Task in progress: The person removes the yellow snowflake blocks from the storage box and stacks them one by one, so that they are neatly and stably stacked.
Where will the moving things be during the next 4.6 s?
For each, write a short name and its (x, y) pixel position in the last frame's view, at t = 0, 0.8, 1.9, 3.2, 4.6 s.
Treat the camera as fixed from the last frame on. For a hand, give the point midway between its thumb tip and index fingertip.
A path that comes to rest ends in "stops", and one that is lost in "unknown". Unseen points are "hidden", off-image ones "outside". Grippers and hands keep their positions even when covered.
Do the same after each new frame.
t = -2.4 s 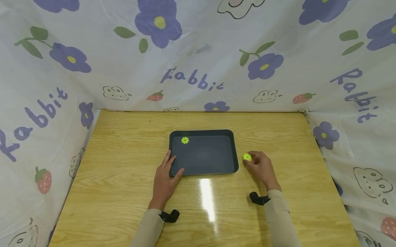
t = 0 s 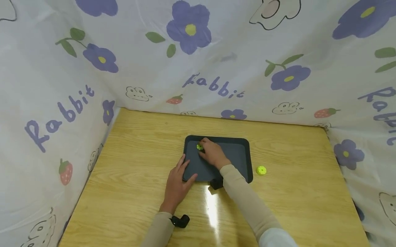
yellow snowflake block: (200, 146) (200, 150) (256, 158) (263, 168) (261, 168)
right hand: (193, 147) (194, 150) (248, 158) (256, 168) (250, 167)

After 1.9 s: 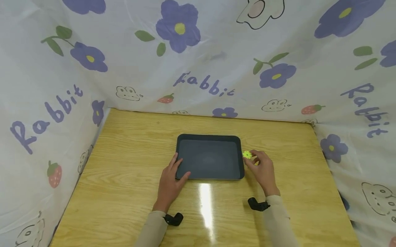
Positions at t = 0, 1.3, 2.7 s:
yellow snowflake block: (247, 154) (254, 164) (252, 165)
right hand: (239, 155) (247, 164) (242, 164)

